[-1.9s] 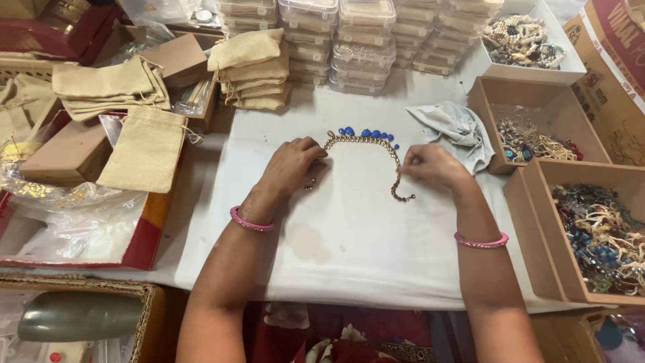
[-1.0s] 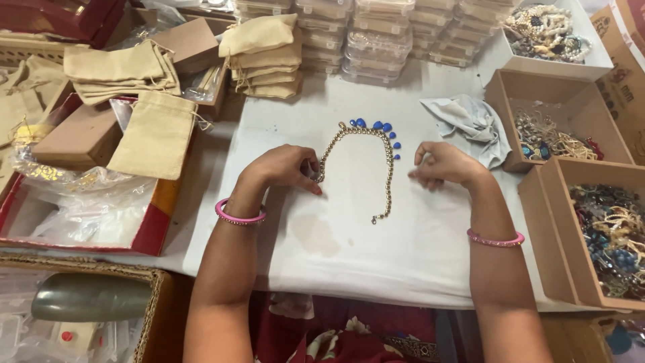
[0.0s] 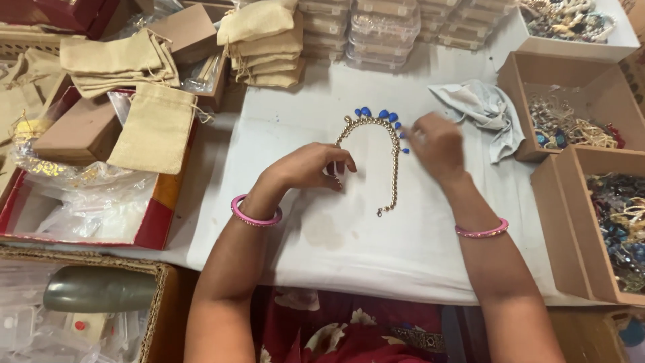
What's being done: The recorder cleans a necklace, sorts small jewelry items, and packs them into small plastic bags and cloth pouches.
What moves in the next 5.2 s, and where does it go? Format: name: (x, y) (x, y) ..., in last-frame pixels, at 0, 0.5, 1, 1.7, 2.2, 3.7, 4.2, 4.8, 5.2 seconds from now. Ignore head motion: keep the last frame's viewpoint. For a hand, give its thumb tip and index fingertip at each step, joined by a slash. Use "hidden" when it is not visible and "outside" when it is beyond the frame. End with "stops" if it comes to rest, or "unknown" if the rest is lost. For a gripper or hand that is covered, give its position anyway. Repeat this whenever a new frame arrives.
gold bead necklace with blue drops: (375, 120) (377, 121) (375, 124) (369, 130) (361, 159) (422, 141) (418, 152) (399, 132) (334, 126)
pale blue-white wiping cloth: (480, 112) (466, 102) (332, 183) (367, 102) (361, 127) (409, 105) (432, 84) (451, 99) (358, 145)
left hand: (338, 189)/(351, 171) (393, 235)/(415, 182) (393, 273)/(420, 221) (390, 277)/(423, 227) (385, 283)/(424, 236) (391, 216)/(419, 214) (362, 163)/(365, 162) (324, 134)/(326, 129) (320, 129)/(319, 125)
right hand: (402, 132)/(416, 133) (444, 122)/(456, 117) (354, 190)/(344, 184) (389, 101)/(383, 97) (382, 154)/(373, 131) (426, 123)/(419, 112) (446, 106)/(445, 91) (465, 123)/(453, 106) (387, 158)/(376, 155)

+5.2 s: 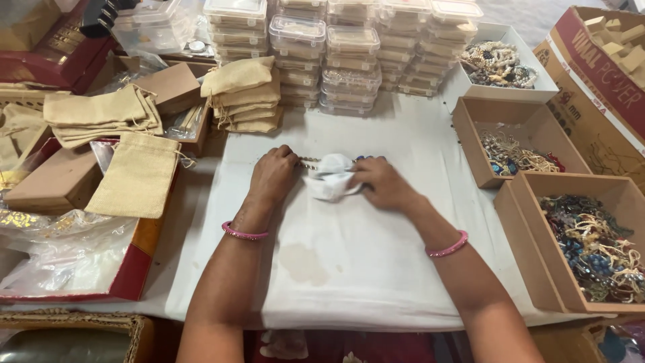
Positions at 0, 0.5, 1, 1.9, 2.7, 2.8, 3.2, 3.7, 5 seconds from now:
gold bead necklace with blue drops: (311, 163) (334, 159) (332, 159) (348, 177) (333, 184) (322, 183) (347, 174) stops
pale blue-white wiping cloth: (335, 176) (418, 140) (361, 151) (400, 123) (338, 151) (341, 155) (439, 129) (436, 137) (436, 137)
left hand: (299, 166)/(297, 163) (295, 190)/(279, 184) (311, 177)/(303, 178) (330, 203)/(323, 191) (328, 195)/(316, 170) (326, 190)/(317, 165) (328, 189)/(322, 161) (328, 187)/(333, 169) (327, 185)/(333, 169)
right hand: (362, 188)/(352, 186) (437, 149)/(431, 144) (390, 163)/(371, 161) (409, 148)/(406, 128) (350, 180)/(338, 160) (336, 193)/(329, 170) (419, 151)/(430, 137) (377, 174)/(371, 162) (384, 162)/(380, 156)

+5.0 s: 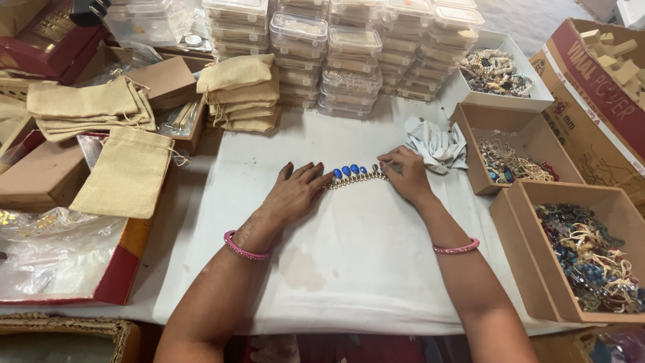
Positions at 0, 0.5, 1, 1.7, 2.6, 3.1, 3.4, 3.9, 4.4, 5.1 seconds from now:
gold bead necklace with blue drops: (350, 178) (350, 176) (351, 175) (351, 177) (343, 157) (339, 158) (340, 159) (342, 162) (339, 175) (342, 174)
pale blue-white wiping cloth: (435, 143) (435, 143) (429, 138) (430, 151) (425, 132) (425, 132) (425, 132) (425, 132) (425, 132) (369, 128)
left hand: (325, 188)/(331, 172) (324, 188)/(330, 172) (324, 188)/(332, 171) (328, 193)/(324, 166) (294, 145)/(289, 152) (294, 151)/(288, 151) (294, 151)/(289, 151) (295, 157)/(293, 153) (287, 186)/(288, 171) (326, 182)/(325, 174)
right hand: (382, 167)/(378, 160) (381, 168)/(379, 162) (425, 156)/(426, 144) (445, 161)/(434, 157) (401, 150)/(397, 149) (390, 158)/(391, 155) (391, 159)/(392, 156) (389, 162)/(386, 152) (391, 181)/(387, 174) (380, 152)/(380, 143)

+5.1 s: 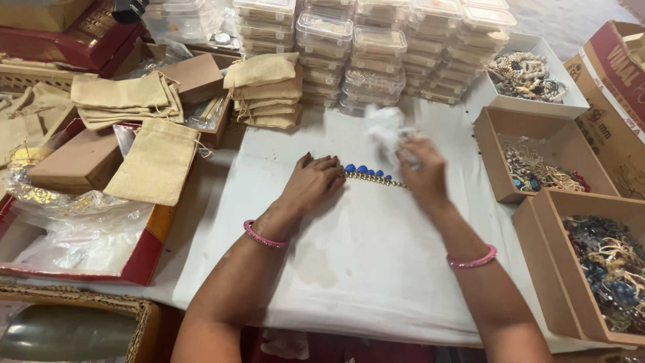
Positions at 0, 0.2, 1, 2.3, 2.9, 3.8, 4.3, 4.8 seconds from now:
gold bead necklace with blue drops: (358, 174) (338, 177) (374, 172) (342, 161) (340, 170) (349, 172) (348, 174) (343, 181)
pale blue-white wiping cloth: (387, 129) (363, 159) (466, 149) (429, 141) (392, 159) (426, 132) (410, 149) (360, 165)
left hand: (342, 181)/(341, 173) (335, 177)/(333, 171) (368, 191)/(371, 163) (331, 159)/(324, 153) (328, 176)/(323, 169) (337, 170)/(337, 151) (340, 169)/(334, 166) (336, 173)/(335, 157)
right hand: (397, 153)/(398, 145) (363, 188)/(353, 180) (383, 176)/(387, 156) (419, 165)/(421, 149) (404, 177)/(401, 177) (423, 157)/(423, 151) (396, 168)/(404, 155) (367, 196)/(360, 186)

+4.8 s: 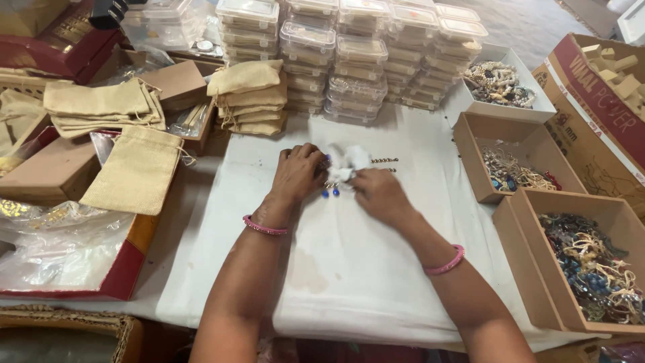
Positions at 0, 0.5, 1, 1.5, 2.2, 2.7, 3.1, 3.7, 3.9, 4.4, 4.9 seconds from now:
gold bead necklace with blue drops: (331, 182) (346, 181) (347, 180) (348, 186) (344, 186) (344, 184) (342, 178) (343, 178) (344, 177) (345, 177) (363, 188)
pale blue-white wiping cloth: (348, 163) (393, 136) (406, 142) (349, 151) (346, 161) (360, 167) (408, 148) (387, 149) (420, 145) (404, 146) (347, 156)
left hand: (324, 174)/(323, 159) (348, 196)/(333, 179) (349, 199)/(332, 185) (347, 195)/(338, 172) (343, 182)/(332, 157) (351, 194)/(341, 154) (352, 197)/(341, 157) (353, 200)/(335, 154) (353, 198)/(335, 153) (351, 198)/(340, 157) (354, 201)/(356, 195)
right hand: (355, 196)/(347, 186) (396, 165)/(394, 155) (401, 165)/(404, 155) (355, 186)/(355, 167) (374, 179)/(355, 171) (392, 176)/(377, 170) (406, 169)/(403, 162) (396, 166)/(385, 160) (420, 164)/(416, 156) (409, 163)/(398, 152) (374, 175)/(357, 167)

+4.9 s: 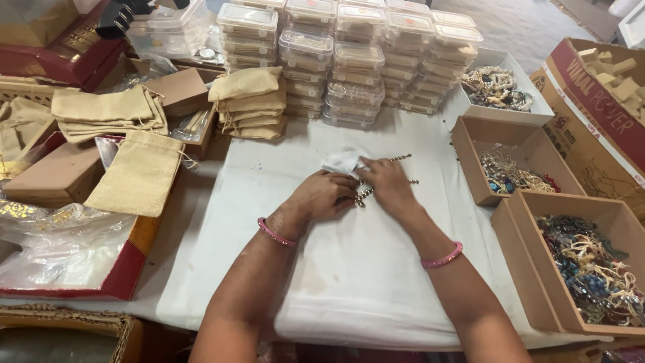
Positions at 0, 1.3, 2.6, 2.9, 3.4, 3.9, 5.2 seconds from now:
gold bead necklace with blue drops: (362, 193) (340, 173) (344, 184) (349, 191) (371, 176) (368, 171) (348, 188)
pale blue-white wiping cloth: (345, 160) (429, 165) stops
left hand: (352, 205)/(355, 199) (331, 168)/(324, 155) (338, 153)/(344, 148) (351, 168)/(355, 169) (359, 179)/(350, 188) (350, 162)/(353, 175) (353, 174)/(353, 187)
right hand: (373, 179)/(356, 172) (390, 175)/(387, 163) (352, 191)/(347, 190) (357, 184)/(353, 175) (380, 171)/(388, 168) (371, 171)/(381, 164) (365, 175)/(360, 161)

